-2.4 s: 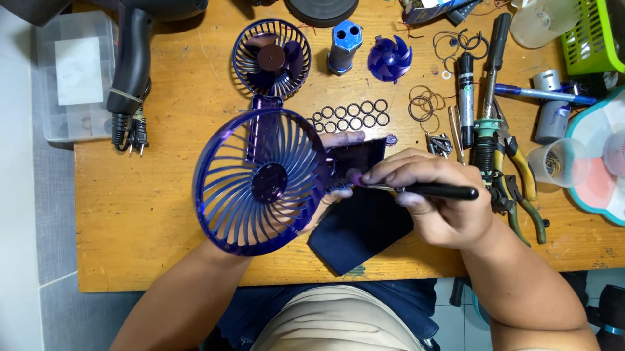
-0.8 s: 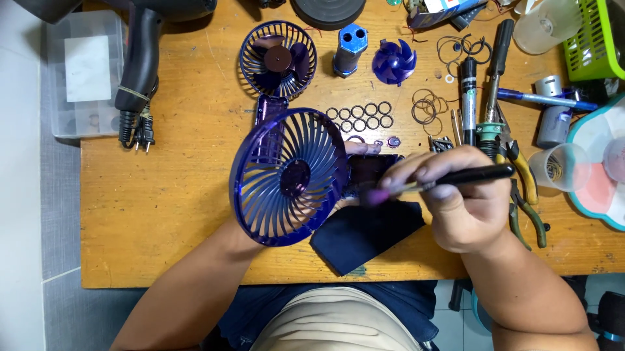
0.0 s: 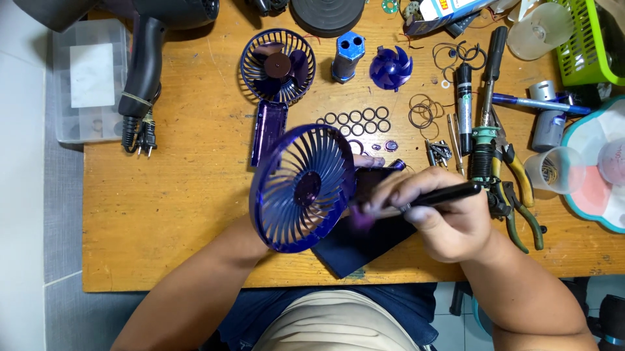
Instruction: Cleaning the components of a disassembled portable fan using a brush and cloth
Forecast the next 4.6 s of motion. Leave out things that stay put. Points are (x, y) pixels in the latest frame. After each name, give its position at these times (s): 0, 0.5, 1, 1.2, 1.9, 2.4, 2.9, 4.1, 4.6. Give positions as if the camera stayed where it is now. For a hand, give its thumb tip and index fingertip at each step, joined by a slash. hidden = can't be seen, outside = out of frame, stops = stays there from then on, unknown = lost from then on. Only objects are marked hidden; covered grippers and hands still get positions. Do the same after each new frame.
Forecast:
purple fan grille housing with handle: (308, 188) (301, 184) (324, 112) (336, 117) (337, 115) (312, 87) (330, 92) (376, 139) (335, 101)
black-handled brush with purple bristles: (416, 203) (410, 202) (405, 207) (398, 196) (408, 202) (386, 206) (374, 219) (452, 145) (487, 149)
left hand: (297, 188)/(303, 164) (346, 199)/(359, 158) (337, 200)/(364, 168) (340, 203)/(368, 187) (339, 202)/(365, 174) (323, 178)/(346, 138) (324, 173)/(348, 162) (300, 166)/(333, 194) (320, 195)/(334, 165)
right hand: (412, 211)/(395, 206) (401, 211)/(388, 198) (396, 220)/(387, 204) (383, 198)/(387, 188) (395, 206)/(389, 194) (372, 202)/(374, 203) (357, 224)/(356, 215) (475, 147)/(447, 141) (511, 152)/(489, 137)

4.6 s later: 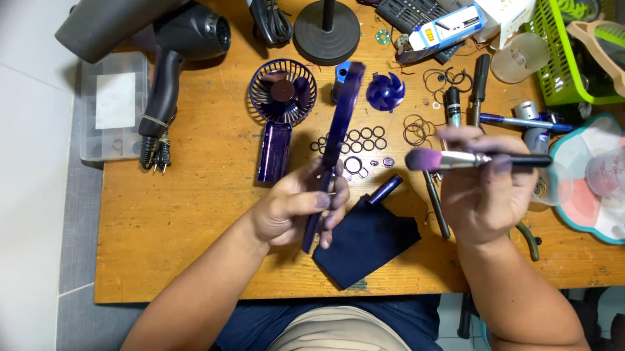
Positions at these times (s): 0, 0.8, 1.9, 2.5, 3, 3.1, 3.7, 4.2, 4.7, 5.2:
purple fan grille housing with handle: (342, 119) (354, 124) (307, 97) (341, 115) (336, 109) (331, 110) (351, 119) (354, 123) (356, 125) (346, 126)
black-handled brush with purple bristles: (478, 160) (384, 209) (356, 249) (381, 225) (378, 220) (354, 244) (386, 215) (364, 225) (388, 211) (369, 237)
left hand: (328, 203)/(341, 176) (325, 166)/(342, 191) (298, 146)/(325, 163) (307, 153)/(337, 183) (304, 154)/(323, 168) (307, 154)/(340, 172) (319, 160)/(350, 185) (324, 159)/(354, 173) (330, 167)/(360, 173) (330, 181)/(349, 160)
right hand: (499, 162)/(479, 149) (371, 220)/(361, 205) (347, 258)/(334, 247) (370, 237)/(359, 219) (369, 234)/(357, 214) (340, 253)/(331, 238) (375, 228)/(364, 208) (354, 232)/(341, 220) (375, 220)/(367, 201) (359, 244)/(344, 228)

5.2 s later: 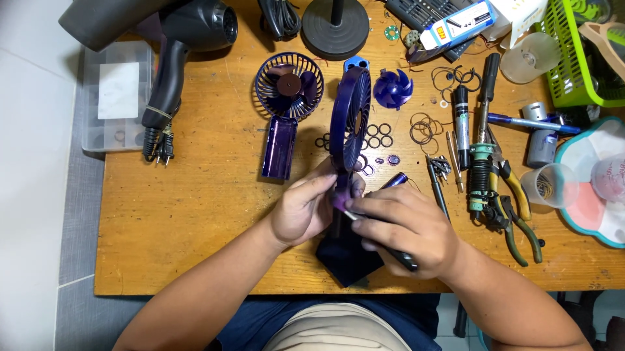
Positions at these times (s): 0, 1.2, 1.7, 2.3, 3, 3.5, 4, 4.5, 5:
purple fan grille housing with handle: (352, 122) (318, 108) (352, 117) (340, 113) (334, 108) (324, 107) (313, 99) (329, 105) (344, 115)
black-handled brush with purple bristles: (375, 235) (377, 243) (390, 212) (372, 244) (374, 243) (380, 223) (357, 243) (370, 240) (400, 215)
left hand: (334, 178)/(354, 157) (322, 159)/(339, 150) (320, 161)/(362, 157) (313, 155)/(353, 177) (310, 155)/(348, 178) (321, 155)/(346, 178) (311, 149)/(333, 164) (317, 163)/(327, 180) (323, 170)/(325, 193)
right hand: (364, 241)/(349, 225) (376, 254)/(356, 237) (377, 221)/(370, 203) (359, 253)/(345, 241) (367, 252)/(353, 237) (369, 232)/(358, 216) (344, 251)/(334, 238) (357, 250)/(343, 240) (388, 232)/(374, 211)

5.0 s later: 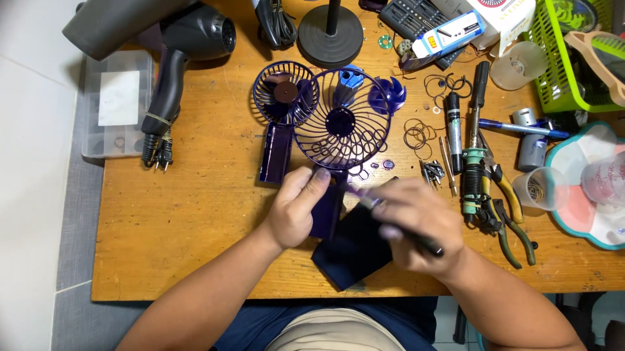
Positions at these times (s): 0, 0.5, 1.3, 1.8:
purple fan grille housing with handle: (340, 122) (338, 122) (355, 132) (372, 138)
black-handled brush with purple bristles: (394, 218) (371, 220) (370, 238) (460, 175)
left hand: (320, 175)/(322, 198) (320, 175)/(318, 201) (329, 179)/(324, 206) (334, 198)/(351, 188)
right hand: (383, 235)/(369, 214) (362, 233)/(348, 220) (356, 247)/(343, 234) (462, 165)/(443, 172)

